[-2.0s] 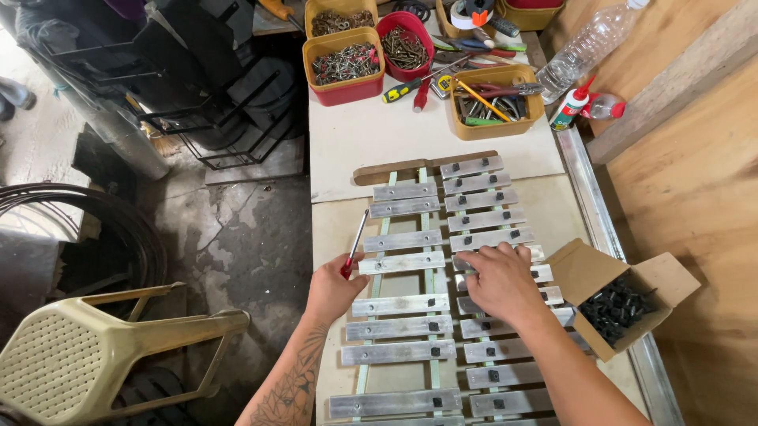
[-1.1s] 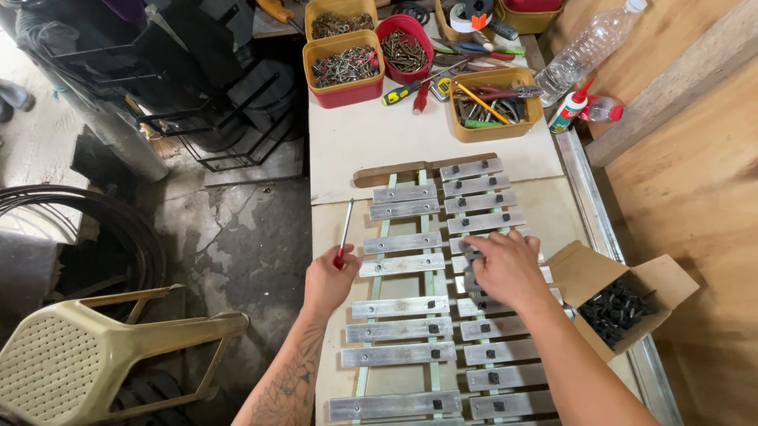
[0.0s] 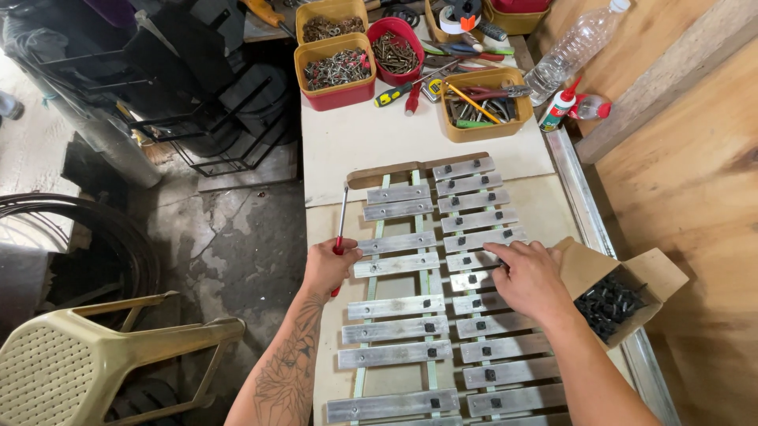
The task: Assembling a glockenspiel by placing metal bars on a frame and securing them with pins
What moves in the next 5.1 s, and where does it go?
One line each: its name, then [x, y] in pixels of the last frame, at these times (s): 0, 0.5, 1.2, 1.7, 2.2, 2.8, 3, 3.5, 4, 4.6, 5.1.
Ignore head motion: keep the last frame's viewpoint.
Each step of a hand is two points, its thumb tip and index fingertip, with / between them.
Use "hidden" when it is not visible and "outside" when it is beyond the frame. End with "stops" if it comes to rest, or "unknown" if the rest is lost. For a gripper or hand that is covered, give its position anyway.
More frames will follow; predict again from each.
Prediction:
red-handled screwdriver: [340, 238] [345, 240] [346, 238] [346, 238] [344, 237] [335, 257] [336, 260] [335, 240] [344, 236] stops
left hand: [359, 255]/[353, 247] [365, 259]/[358, 240] [366, 257]/[359, 240] [366, 257]/[360, 239] [365, 255]/[356, 239] [355, 270]/[349, 257] [357, 276]/[351, 262] [355, 250]/[349, 242] [360, 251]/[355, 242] stops
right hand: [501, 271]/[486, 250] [496, 274]/[478, 253] [502, 276]/[485, 254] [503, 276]/[485, 254] [503, 275]/[485, 253] [479, 295]/[461, 273] [474, 301]/[457, 278] [475, 299]/[458, 275] [484, 301]/[465, 277] stops

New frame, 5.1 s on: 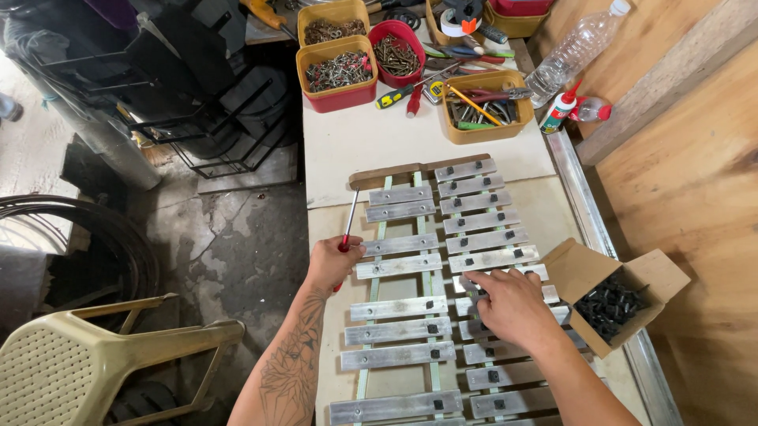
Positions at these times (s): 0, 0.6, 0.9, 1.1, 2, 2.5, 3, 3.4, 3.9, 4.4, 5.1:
red-handled screwdriver: [347, 238] [347, 238] [346, 239] [346, 239] [337, 258] [336, 252] [328, 256] [303, 283] [313, 290] [342, 285] [342, 235]
small black pin: hidden hidden hidden hidden hidden hidden [488, 270] [494, 257] [461, 249] [438, 249] hidden
left hand: [363, 252]/[360, 243] [363, 252]/[360, 243] [362, 253]/[358, 243] [363, 252]/[358, 244] [360, 280]/[354, 263] [355, 260]/[355, 260] [343, 269]/[343, 263] [316, 292]/[318, 283] [325, 311]/[319, 293] [340, 326]/[336, 288] [356, 256]/[351, 251]
right hand: [487, 302]/[468, 279] [488, 302]/[469, 278] [490, 300]/[469, 278] [490, 302]/[470, 278] [490, 305]/[470, 281] [493, 305]/[472, 280] [484, 280]/[480, 260] [489, 264]/[489, 247] [457, 255]/[455, 241] [438, 254]/[433, 241] [477, 255]/[456, 245]

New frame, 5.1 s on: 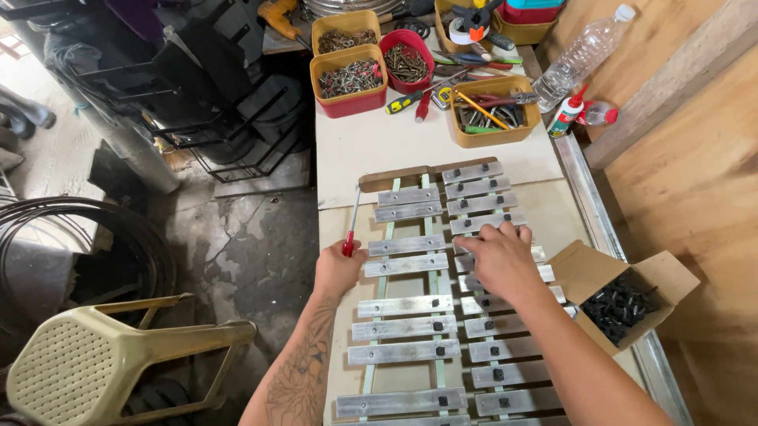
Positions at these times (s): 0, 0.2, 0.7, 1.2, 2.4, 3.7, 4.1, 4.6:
red-handled screwdriver: [351, 234] [350, 240] [354, 247] [351, 246] [356, 232] [357, 231] [357, 231] [351, 253]
left hand: [364, 255]/[359, 250] [365, 267]/[361, 256] [372, 278]/[364, 261] [369, 270]/[362, 260] [366, 254]/[365, 245] [370, 257]/[367, 246] [369, 256]/[366, 245] [368, 283]/[362, 266]
right hand: [482, 255]/[461, 245] [492, 250]/[468, 242] [480, 271]/[456, 265] [477, 281]/[451, 275] [469, 263]/[449, 256] [469, 262]/[448, 254] [471, 264]/[448, 254] [475, 277]/[451, 272]

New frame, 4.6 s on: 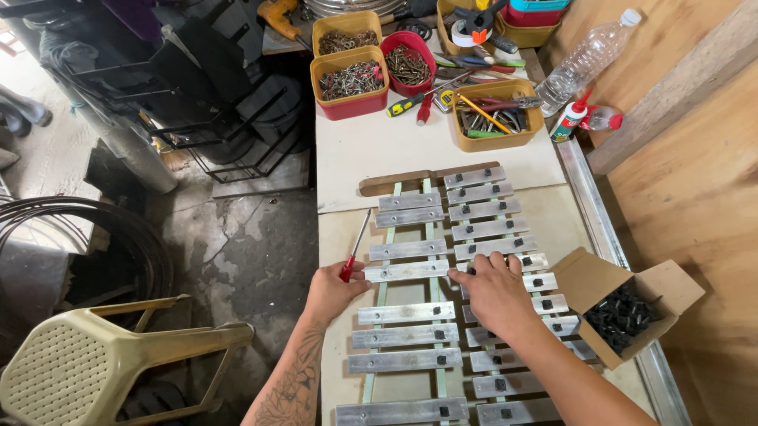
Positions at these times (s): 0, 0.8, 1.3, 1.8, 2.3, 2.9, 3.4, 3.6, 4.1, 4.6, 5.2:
red-handled screwdriver: [352, 258] [353, 258] [353, 256] [353, 256] [353, 256] [353, 256] [304, 262] [282, 284] [334, 280] [354, 285] [388, 274]
small black pin: hidden hidden hidden hidden hidden hidden [537, 249] [537, 255] [462, 247] [467, 244] [434, 258]
left hand: [368, 289]/[363, 271] [369, 289]/[364, 272] [369, 287]/[364, 270] [370, 287]/[365, 271] [369, 286]/[364, 269] [370, 285]/[365, 268] [320, 292]/[320, 277] [300, 298]/[301, 290] [316, 309]/[303, 282] [345, 299]/[322, 272] [384, 285]/[370, 255]
right hand: [478, 283]/[453, 278] [477, 286]/[453, 281] [478, 285]/[454, 281] [478, 286]/[454, 280] [479, 286]/[454, 280] [480, 286]/[454, 280] [525, 261]/[525, 240] [528, 261]/[531, 246] [462, 253]/[459, 239] [464, 248]/[461, 234] [437, 264]/[430, 253]

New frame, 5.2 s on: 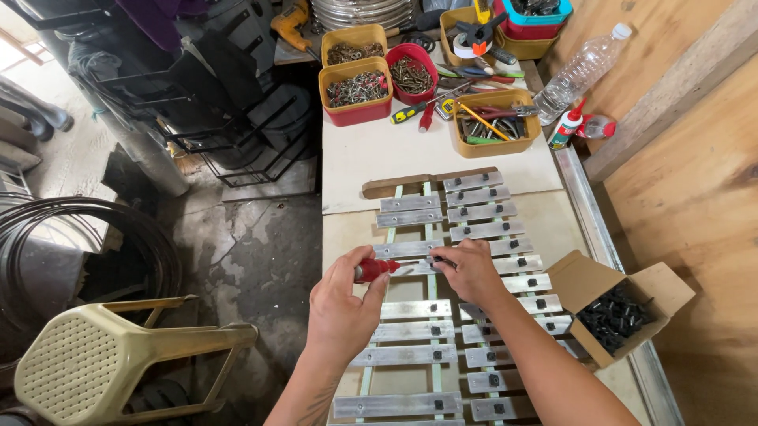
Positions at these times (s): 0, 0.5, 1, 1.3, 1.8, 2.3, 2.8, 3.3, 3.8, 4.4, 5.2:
red-handled screwdriver: [386, 269] [386, 269] [387, 268] [410, 255] [408, 247] hidden hidden hidden hidden hidden hidden
left hand: [382, 279]/[370, 251] [384, 278]/[370, 251] [389, 275]/[376, 248] [408, 260]/[397, 232] [413, 251]/[399, 219] [447, 240]/[428, 233] [444, 239]/[431, 230] [445, 238]/[436, 229] [444, 235]/[436, 224] [447, 229]/[439, 220] [443, 237]/[442, 226]
right hand: [437, 265]/[430, 254] [435, 267]/[428, 258] [434, 268]/[428, 254] [436, 268]/[431, 251] [435, 269]/[430, 256] [438, 267]/[447, 274] [441, 268]/[450, 274] [440, 264]/[448, 268] stops

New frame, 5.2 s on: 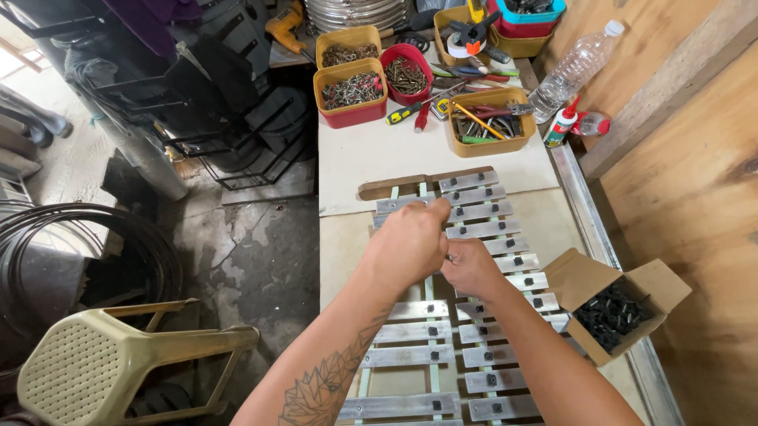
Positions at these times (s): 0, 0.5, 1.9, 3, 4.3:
left hand: [437, 239]/[436, 228] [445, 247]/[445, 221] [443, 229]/[451, 221] [438, 229]/[436, 232] [440, 229]/[436, 229]

